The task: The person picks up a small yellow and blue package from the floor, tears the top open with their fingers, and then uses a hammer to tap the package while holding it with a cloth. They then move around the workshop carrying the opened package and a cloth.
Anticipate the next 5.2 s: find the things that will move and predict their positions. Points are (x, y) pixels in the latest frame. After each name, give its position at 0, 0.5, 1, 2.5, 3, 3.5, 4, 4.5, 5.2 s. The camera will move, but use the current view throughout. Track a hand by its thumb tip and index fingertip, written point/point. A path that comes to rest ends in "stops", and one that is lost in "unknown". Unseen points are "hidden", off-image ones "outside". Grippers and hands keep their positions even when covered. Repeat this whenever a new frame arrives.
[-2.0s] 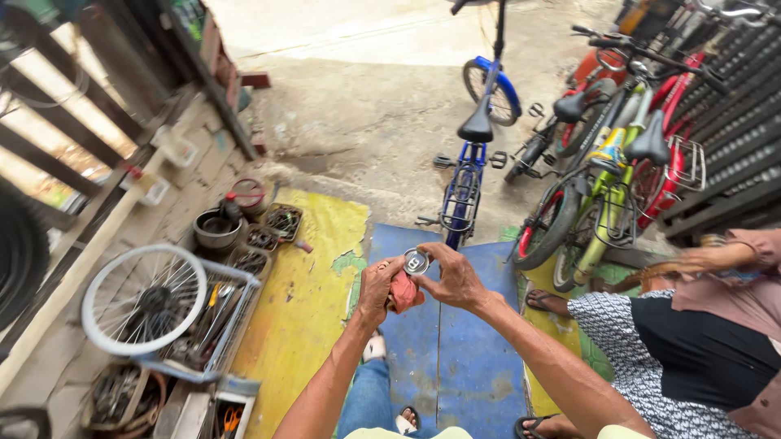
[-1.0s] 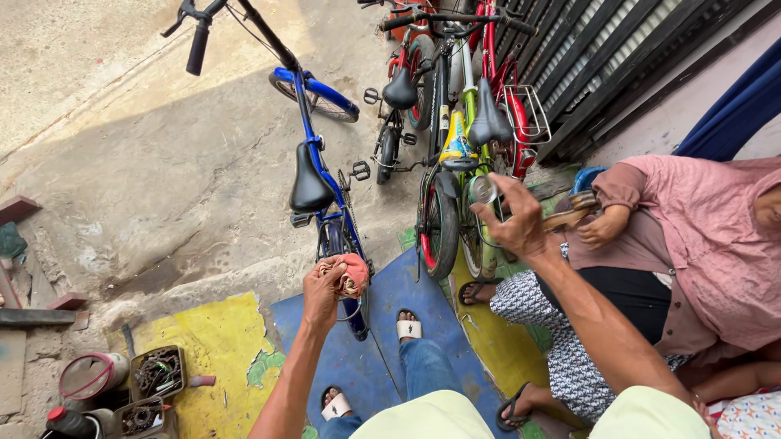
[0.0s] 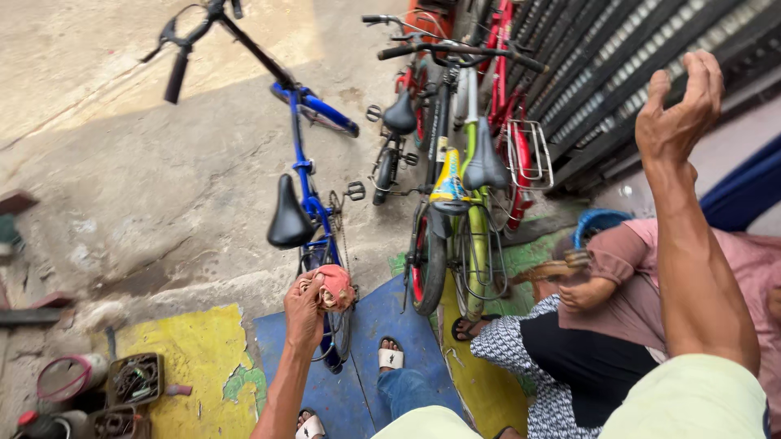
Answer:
red cloth rag: (333, 288) (193, 412) outside outside outside outside outside outside outside
left hand: (319, 275)/(323, 271) (167, 397)/(193, 389) outside outside outside outside outside outside outside
right hand: (665, 81)/(684, 60) (207, 435)/(176, 415) outside outside outside outside outside outside outside

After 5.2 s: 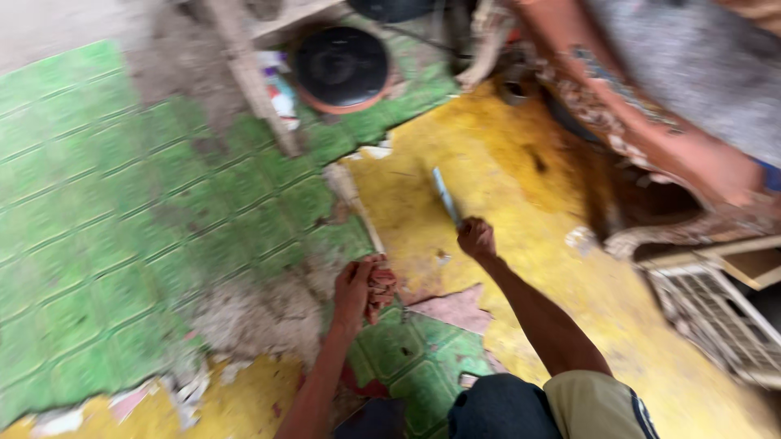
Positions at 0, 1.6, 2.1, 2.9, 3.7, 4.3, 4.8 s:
red cloth rag: (381, 288) (478, 270) (465, 256) (174, 352) outside outside outside
left hand: (370, 256)/(383, 260) (442, 245)/(449, 255) (440, 240)/(440, 242) outside/(55, 419) outside outside outside
right hand: (452, 209)/(453, 209) outside (568, 326)/(572, 296) (228, 250)/(250, 253) (132, 430)/(145, 413) outside/(178, 427) (208, 396)/(210, 383)

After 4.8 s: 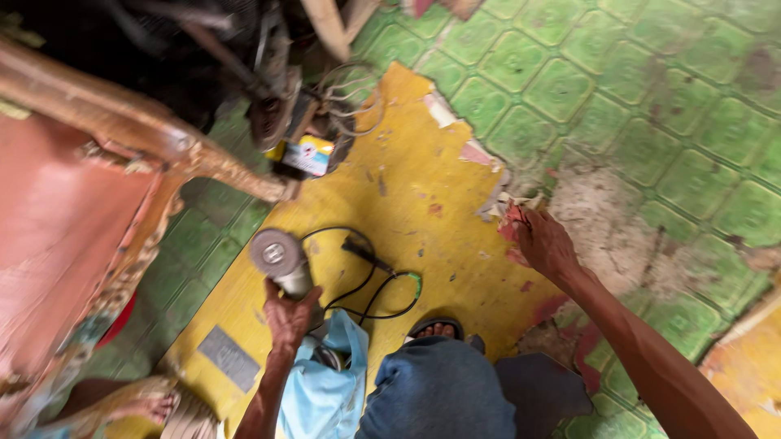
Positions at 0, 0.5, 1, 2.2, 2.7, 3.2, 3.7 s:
red cloth rag: (517, 227) (593, 172) (571, 174) (588, 202) stops
corded angle grinder: (292, 278) (509, 116) (553, 109) (562, 74) (543, 89) (509, 105) (571, 115)
left hand: (320, 287)/(285, 273) (530, 136)/(507, 104) (574, 124)/(553, 77) (607, 62)/(555, 25) (576, 50)/(536, 35) (533, 66)/(501, 53) (601, 91)/(570, 58)
right hand: (518, 224)/(525, 219) (590, 184)/(589, 181) (548, 212)/(551, 192) (647, 253)/(659, 252) (508, 288)/(496, 264) (412, 264)/(405, 247) (551, 274)/(564, 264)

